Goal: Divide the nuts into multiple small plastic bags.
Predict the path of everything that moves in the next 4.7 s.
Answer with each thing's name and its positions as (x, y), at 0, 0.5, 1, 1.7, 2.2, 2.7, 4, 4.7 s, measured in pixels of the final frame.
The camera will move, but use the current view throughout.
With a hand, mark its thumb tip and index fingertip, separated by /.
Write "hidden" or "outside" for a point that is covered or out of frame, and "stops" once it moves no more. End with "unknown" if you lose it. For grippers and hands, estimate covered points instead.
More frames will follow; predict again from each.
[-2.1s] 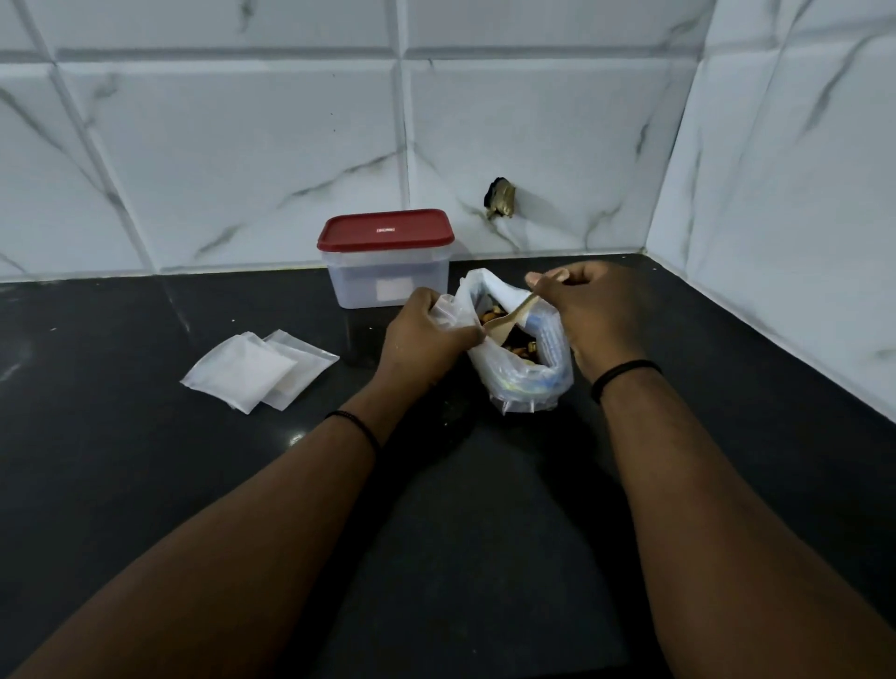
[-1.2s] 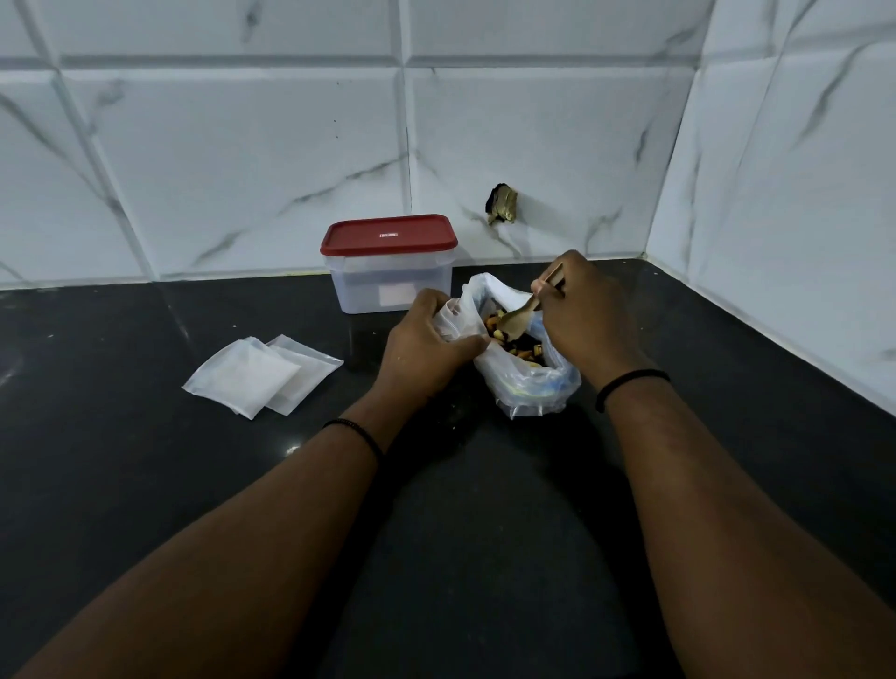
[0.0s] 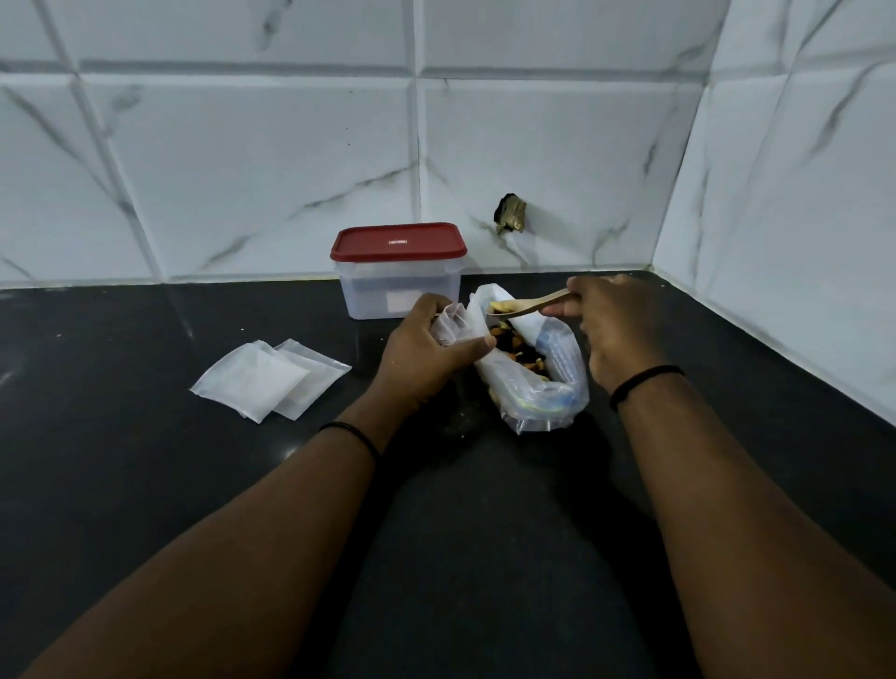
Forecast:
wooden spoon: (533, 304) (517, 274) (531, 323) (531, 325) (546, 320) (479, 292) (547, 314) (534, 282)
right hand: (575, 283)/(573, 292) (538, 244)/(541, 245) (543, 296)/(546, 301) (535, 300)/(542, 304) (582, 292)/(581, 298) (485, 276)/(487, 274) (588, 288)/(584, 290) (559, 253)/(556, 258)

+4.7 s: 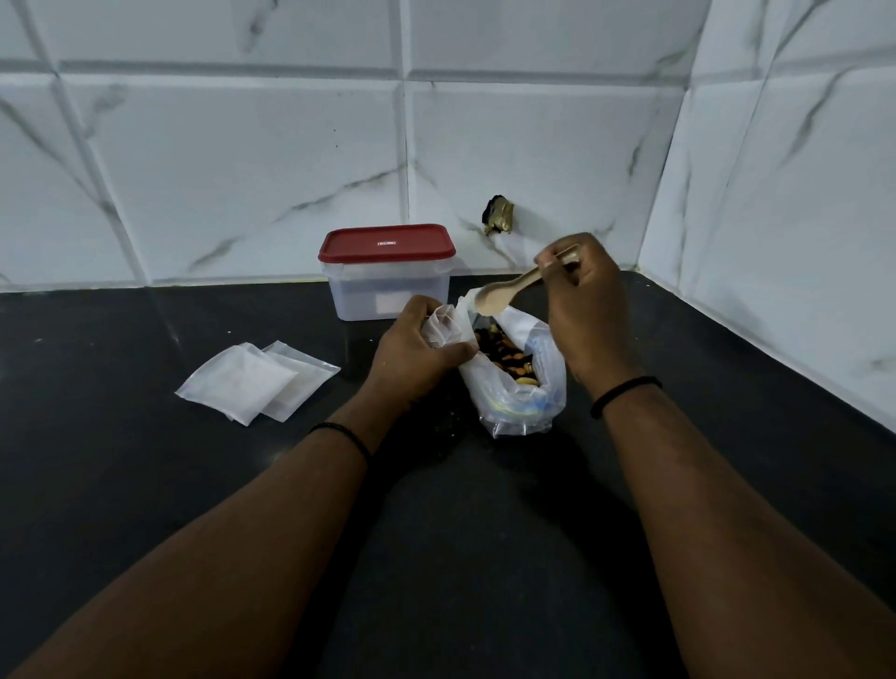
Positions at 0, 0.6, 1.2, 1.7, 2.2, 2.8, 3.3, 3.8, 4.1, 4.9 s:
wooden spoon: (522, 281) (513, 319) (531, 303) (492, 286) (520, 329) (530, 302) (484, 289) (520, 328) (530, 331) (515, 285)
right hand: (546, 253)/(543, 257) (522, 294)/(512, 301) (575, 285)/(570, 288) (516, 256)/(511, 261) (535, 302)/(526, 307) (574, 288)/(568, 286) (500, 261)/(498, 265) (532, 296)/(524, 305) (568, 305)/(561, 306) (539, 248)/(534, 255)

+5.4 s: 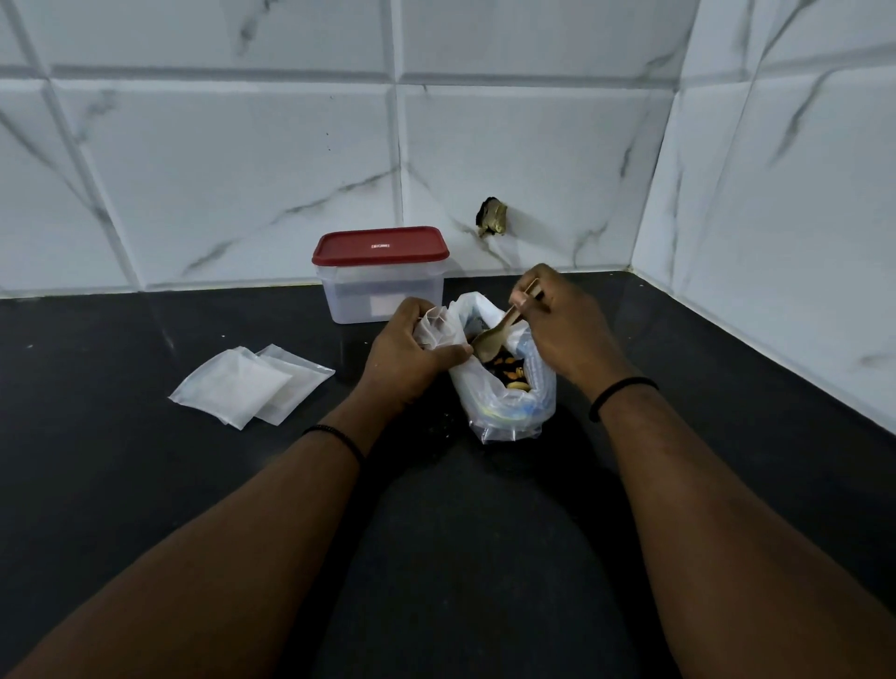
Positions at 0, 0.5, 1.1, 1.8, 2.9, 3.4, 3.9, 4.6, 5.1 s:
wooden spoon: (507, 321) (521, 337) (500, 292) (517, 344) (513, 357) stops
small clear zip bag: (438, 332) (439, 333) (441, 332) (413, 327) (438, 312) (320, 270) (176, 273) (113, 509) (91, 519)
left hand: (468, 345)/(443, 315) (468, 346)/(444, 315) (468, 347)/(445, 318) (380, 270)/(431, 316) (418, 293)/(410, 308) (306, 228)/(309, 234) (165, 167)/(169, 194) (106, 436)/(107, 456) (137, 420)/(119, 431)
right hand: (519, 291)/(515, 297) (543, 313)/(538, 318) (540, 265)/(533, 268) (539, 320)/(548, 344) (468, 279)/(471, 288) (356, 209)/(366, 214) (202, 162)/(231, 168) (178, 450)/(177, 454) (246, 371)/(281, 363)

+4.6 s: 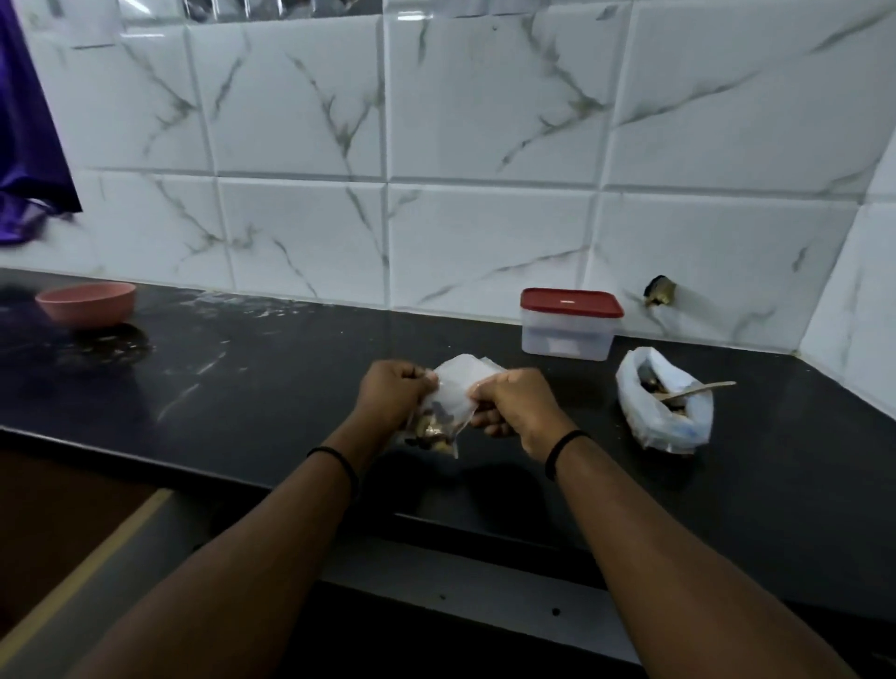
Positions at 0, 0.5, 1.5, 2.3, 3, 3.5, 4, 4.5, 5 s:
small clear zip bag: (440, 417) (419, 423) stops
small clear zip bag: (461, 374) (465, 374) (573, 343) (547, 353) (571, 350) (559, 348) (556, 352) (587, 370) (616, 379)
left hand: (432, 381)/(429, 392) (429, 380)/(420, 384) (541, 315)/(528, 346) (544, 355)/(540, 368) (582, 380)/(561, 308) (573, 365)/(561, 347) (580, 370)/(560, 336) (609, 389)/(590, 354) (645, 381)/(612, 369)
right hand: (472, 395)/(472, 397) (483, 368)/(499, 368) (585, 364)/(593, 364) (561, 350)/(561, 348) (599, 342)/(594, 349) (548, 346)/(554, 352) (572, 329)/(557, 331) (714, 338)/(719, 380) (695, 364)/(700, 377)

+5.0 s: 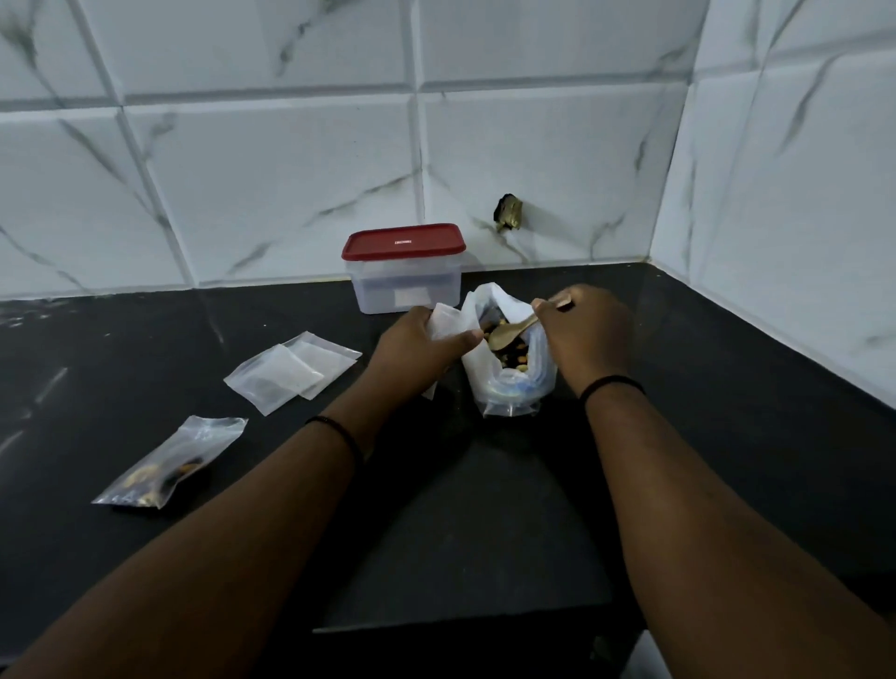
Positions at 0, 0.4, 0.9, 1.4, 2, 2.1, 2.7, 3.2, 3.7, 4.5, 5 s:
wooden spoon: (529, 322) (504, 303) (502, 318) (501, 318) (515, 326) (516, 329) (510, 287) (505, 275) (508, 314) (541, 311) (464, 297)
left hand: (480, 330)/(449, 320) (466, 355)/(450, 341) (463, 356)/(447, 337) (463, 353)/(441, 327) (465, 352)/(444, 323) (468, 348)/(446, 321) (462, 351)/(444, 314) (462, 345)/(443, 318) (477, 358)/(456, 324) (472, 348)/(448, 323) (469, 353)/(453, 325)
right hand: (536, 297)/(546, 309) (507, 299)/(507, 292) (511, 303)/(510, 309) (510, 297)/(509, 303) (540, 297)/(533, 305) (549, 301)/(540, 308) (560, 262)/(552, 267) (542, 239)/(538, 249) (527, 287)/(525, 294) (578, 277)/(571, 289) (479, 267)/(480, 266)

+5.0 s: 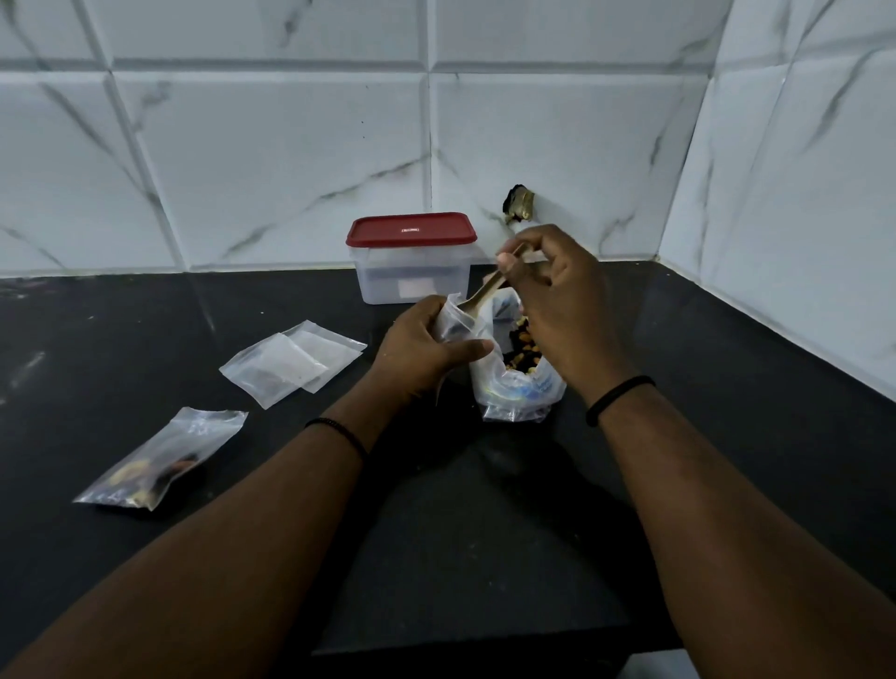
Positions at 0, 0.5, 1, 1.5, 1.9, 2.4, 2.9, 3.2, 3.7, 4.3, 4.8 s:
wooden spoon: (489, 287) (548, 303) (542, 306) (552, 325) (512, 279) (536, 281) (537, 313) (548, 323) (563, 325) (514, 289) (506, 261)
right hand: (503, 255)/(503, 255) (596, 270)/(589, 282) (557, 275)/(557, 278) (585, 295)/(576, 312) (540, 241)/(540, 242) (587, 254)/(585, 261) (557, 275)/(554, 279) (567, 283)/(565, 286) (588, 300)/(578, 307) (556, 248)/(549, 253) (551, 218)/(551, 227)

